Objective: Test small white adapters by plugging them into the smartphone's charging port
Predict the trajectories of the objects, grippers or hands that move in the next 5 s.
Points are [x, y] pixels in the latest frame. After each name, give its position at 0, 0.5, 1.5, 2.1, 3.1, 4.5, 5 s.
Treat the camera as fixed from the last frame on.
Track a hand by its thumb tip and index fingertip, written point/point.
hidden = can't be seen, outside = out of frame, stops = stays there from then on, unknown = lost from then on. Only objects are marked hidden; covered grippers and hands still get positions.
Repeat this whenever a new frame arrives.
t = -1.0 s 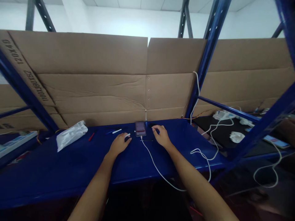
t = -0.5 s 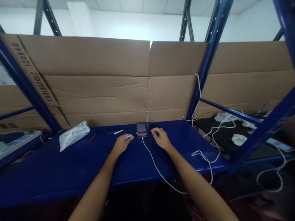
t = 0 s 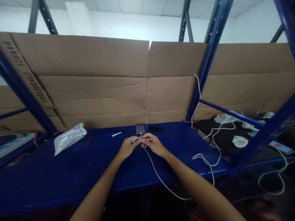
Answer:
left hand: [142, 140]/[141, 142] [138, 139]/[136, 141] [139, 140]/[139, 141] [133, 138]/[134, 139] [139, 141]/[141, 141] stops
right hand: [142, 140]/[143, 139] [149, 134]/[148, 134] [147, 139]/[144, 136] [150, 144]/[149, 145] [147, 140]/[146, 137] [154, 143]/[153, 141] [150, 141]/[149, 141]

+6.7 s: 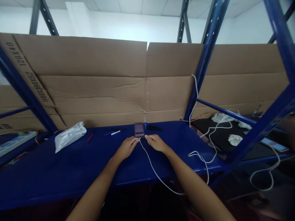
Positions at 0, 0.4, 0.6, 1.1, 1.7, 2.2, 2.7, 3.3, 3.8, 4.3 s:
white pen-like piece with dark tip: hidden hidden [132, 138] [132, 134] [133, 134] [133, 132] [135, 132] [148, 132] [154, 132] [154, 132]
white pen-like stick: [116, 133] [116, 133] [116, 133] [116, 133] [116, 133] [116, 133] [116, 133] [116, 133] [117, 132] [128, 137]
left hand: [138, 140]/[141, 141] [138, 140]/[141, 139] [137, 137]/[137, 133] [131, 132]/[130, 128] [130, 131]/[128, 126] [132, 132]/[129, 126] [132, 132]/[131, 126] [128, 131]/[127, 127] [119, 133]/[118, 132] [131, 135]/[132, 138]
right hand: [145, 135]/[149, 144] [146, 135]/[150, 143] [146, 134]/[147, 142] [143, 141]/[144, 146] [143, 139]/[144, 144] [145, 135]/[146, 139] [145, 135]/[145, 139] [154, 127]/[151, 128] [162, 127]/[162, 127] [148, 135]/[148, 129]

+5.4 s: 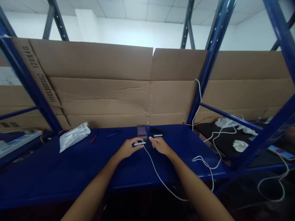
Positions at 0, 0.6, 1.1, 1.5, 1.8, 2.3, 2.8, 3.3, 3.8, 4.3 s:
white pen-like stick: [140, 144] [138, 145] [138, 146] [135, 143] [136, 145] [133, 144] hidden hidden hidden hidden
left hand: [142, 145]/[143, 142] [143, 145]/[144, 143] [144, 147]/[145, 142] [140, 142]/[142, 143] [140, 143]/[141, 145] [138, 141]/[136, 145] [140, 143]/[140, 146] [133, 143]/[133, 142] [136, 143]/[138, 143] [139, 143]/[141, 141]
right hand: [149, 137]/[153, 147] [148, 139]/[152, 149] [147, 141]/[151, 149] [149, 141]/[148, 140] [146, 143]/[146, 145] [148, 142]/[149, 143] [148, 142]/[148, 143] [154, 139]/[150, 137] [154, 143]/[153, 142] [147, 144]/[146, 140]

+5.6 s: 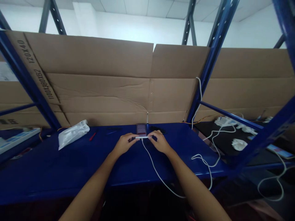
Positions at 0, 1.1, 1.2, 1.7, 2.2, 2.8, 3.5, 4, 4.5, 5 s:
white pen-like stick: [142, 138] [141, 138] [141, 138] [140, 138] [149, 131] [143, 134] stops
left hand: [138, 139]/[139, 136] [136, 135]/[131, 141] [135, 134]/[130, 142] [128, 129]/[123, 138] [130, 128]/[128, 136] [134, 134]/[135, 130] [135, 135]/[135, 131] [138, 138]/[139, 135] [136, 136]/[137, 134] [135, 135]/[136, 133]

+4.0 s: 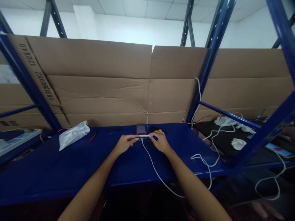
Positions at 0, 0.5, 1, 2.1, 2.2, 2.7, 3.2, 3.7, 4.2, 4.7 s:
white pen-like stick: [144, 136] [143, 136] [143, 135] [143, 142] [142, 145] [143, 149] stops
left hand: [137, 139]/[138, 136] [136, 137]/[137, 134] [135, 136]/[135, 133] [139, 145]/[140, 141] [140, 148]/[140, 146] [140, 147]/[138, 148] [142, 146]/[144, 146] [141, 145]/[142, 146] [141, 141]/[142, 140] [141, 142]/[141, 140]
right hand: [149, 136]/[148, 136] [150, 135]/[148, 135] [150, 135]/[149, 135] [148, 139]/[149, 142] [146, 143]/[147, 145] [148, 142]/[147, 142] [153, 144]/[149, 142] [152, 139]/[150, 140] [148, 138]/[147, 137] [144, 141]/[144, 140]

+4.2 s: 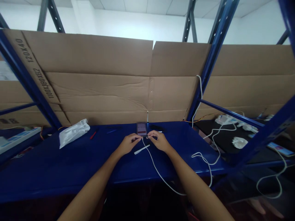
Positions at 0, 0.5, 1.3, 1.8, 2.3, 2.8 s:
left hand: [141, 139]/[143, 138] [142, 140]/[142, 138] [142, 141]/[142, 141] [137, 144]/[139, 145] [134, 140]/[134, 140] [137, 138]/[137, 140]
right hand: [149, 136]/[147, 135] [145, 139]/[145, 138] [143, 142]/[145, 143] [152, 139]/[149, 138] [151, 140]/[150, 141] [150, 138]/[148, 140]

